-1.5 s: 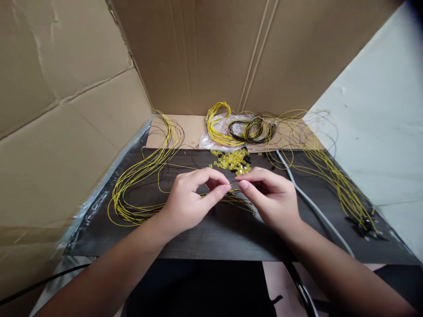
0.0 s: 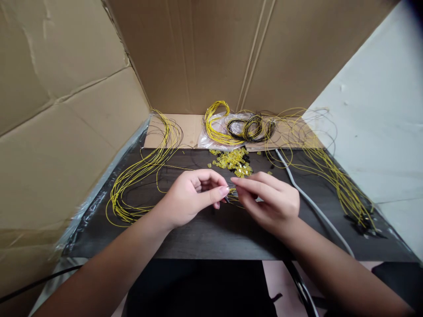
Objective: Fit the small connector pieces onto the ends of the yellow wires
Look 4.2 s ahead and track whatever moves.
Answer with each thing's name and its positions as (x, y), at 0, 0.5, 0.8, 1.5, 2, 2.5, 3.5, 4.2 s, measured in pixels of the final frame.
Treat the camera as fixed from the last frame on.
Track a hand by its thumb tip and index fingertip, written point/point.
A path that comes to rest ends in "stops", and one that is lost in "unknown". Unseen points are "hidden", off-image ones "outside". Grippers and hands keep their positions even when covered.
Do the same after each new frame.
right hand: (241, 191)/(232, 181) (249, 176)/(240, 177) (248, 171)/(244, 179) (236, 200)/(232, 195) (234, 200)/(230, 194) (232, 195)/(232, 194) (235, 195)/(232, 190) (234, 193)/(234, 196)

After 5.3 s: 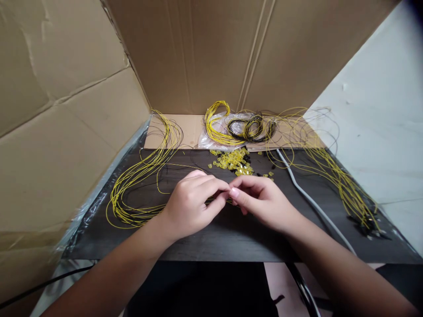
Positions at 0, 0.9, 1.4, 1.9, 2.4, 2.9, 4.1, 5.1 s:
left hand: (226, 195)/(230, 194) (226, 190)/(230, 191) (225, 193)/(227, 192) (225, 190)/(229, 189) (225, 193)/(228, 194) (223, 191)/(228, 194) (225, 191)/(228, 192) (227, 182)/(224, 177)
right hand: (231, 193)/(229, 199) (232, 197)/(234, 200) (234, 195)/(233, 197) (235, 194)/(235, 197) (237, 194)/(234, 195) (236, 196)/(233, 196) (237, 195)/(234, 195) (240, 195)/(238, 197)

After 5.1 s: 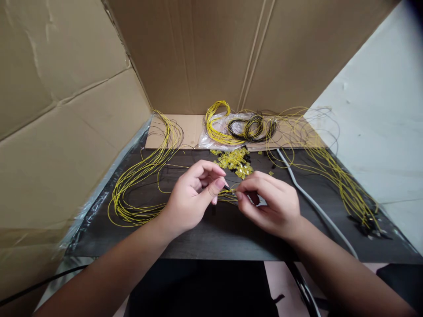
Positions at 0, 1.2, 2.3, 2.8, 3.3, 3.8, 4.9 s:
thin yellow and black wire pair with metal ends: (235, 188) (235, 189) (237, 189) (237, 194) (238, 197) (237, 199) (236, 202)
small black connector piece: (226, 187) (227, 188) (227, 190) (229, 194) stops
left hand: (226, 181)/(223, 176) (227, 195)/(224, 178) (226, 198)/(226, 186) (226, 202)/(226, 190) (227, 202)/(222, 181) (229, 200)/(221, 182) (235, 208)/(234, 187)
right hand: (239, 194)/(238, 196) (240, 194)/(236, 191) (243, 194)/(240, 193) (240, 197)/(239, 199) (242, 200)/(241, 203) (241, 201)/(238, 201) (237, 208)/(238, 206)

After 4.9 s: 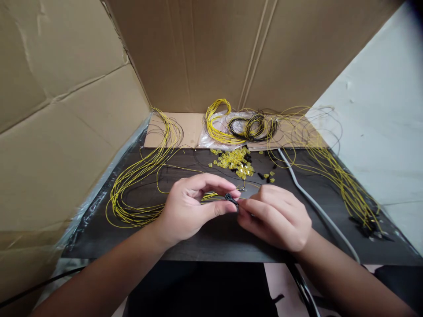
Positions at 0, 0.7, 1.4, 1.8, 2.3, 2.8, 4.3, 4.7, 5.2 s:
thin yellow and black wire pair with metal ends: (238, 204) (239, 203) (239, 200) (240, 200) (240, 201) (241, 202) (239, 199) (239, 196) (238, 182)
small black connector piece: (229, 197) (230, 199) (228, 195) (229, 196) (231, 197) (231, 196) (229, 194) (227, 191) (209, 175)
left hand: (236, 210)/(236, 189) (243, 212)/(234, 205) (243, 209)/(229, 204) (242, 210)/(231, 205) (242, 211)/(232, 205) (243, 209)/(239, 204) (240, 206)/(236, 202) (239, 202)/(233, 199) (215, 177)/(212, 177)
right hand: (239, 210)/(240, 208) (238, 205)/(239, 205) (242, 202)/(240, 204) (241, 205)/(241, 205) (242, 207)/(241, 207) (241, 209)/(240, 209) (241, 205)/(240, 206) (244, 199)/(243, 200) (242, 188)/(240, 188)

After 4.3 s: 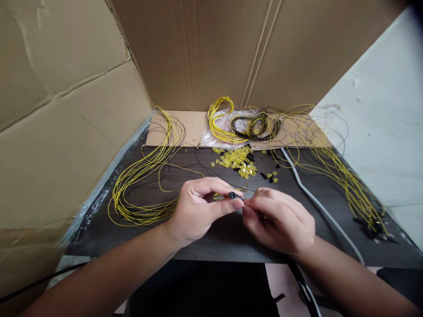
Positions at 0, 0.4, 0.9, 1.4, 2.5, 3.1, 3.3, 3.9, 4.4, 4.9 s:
thin yellow and black wire pair with metal ends: (243, 199) (243, 196) (241, 182) (238, 180) (239, 191) (239, 190) (238, 190) (237, 191) (238, 191) (234, 191)
small black connector piece: (233, 195) (230, 191) (211, 175) (223, 182) hidden hidden hidden hidden hidden hidden
left hand: (244, 206)/(240, 202) (244, 203)/(237, 199) (218, 176)/(215, 176) (226, 187)/(223, 181) (238, 196)/(235, 194) (232, 187)/(233, 188) (232, 187)/(232, 188) (233, 191)/(233, 190) (235, 195)/(235, 190) (231, 190)/(232, 191)
right hand: (245, 206)/(245, 207) (248, 199)/(247, 200) (246, 188)/(243, 187) (242, 182)/(241, 184) (240, 191)/(240, 193) (241, 195)/(242, 196) (241, 194)/(242, 196) (240, 195)/(243, 200) (241, 197)/(244, 203) (236, 198)/(235, 193)

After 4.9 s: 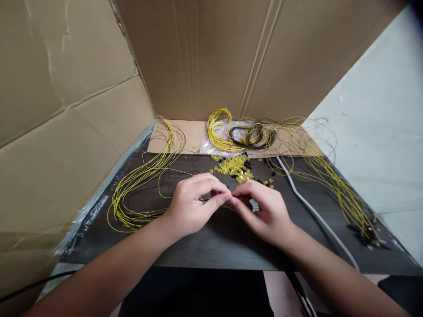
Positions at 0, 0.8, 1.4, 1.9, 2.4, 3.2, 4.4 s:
left hand: (229, 196)/(230, 197) (228, 201)/(234, 199) stops
right hand: (234, 203)/(233, 198) (240, 205)/(239, 207) (238, 207)/(237, 207) (238, 204)/(237, 205) (237, 206)/(236, 205) (238, 206)/(237, 206) (239, 207)/(238, 208)

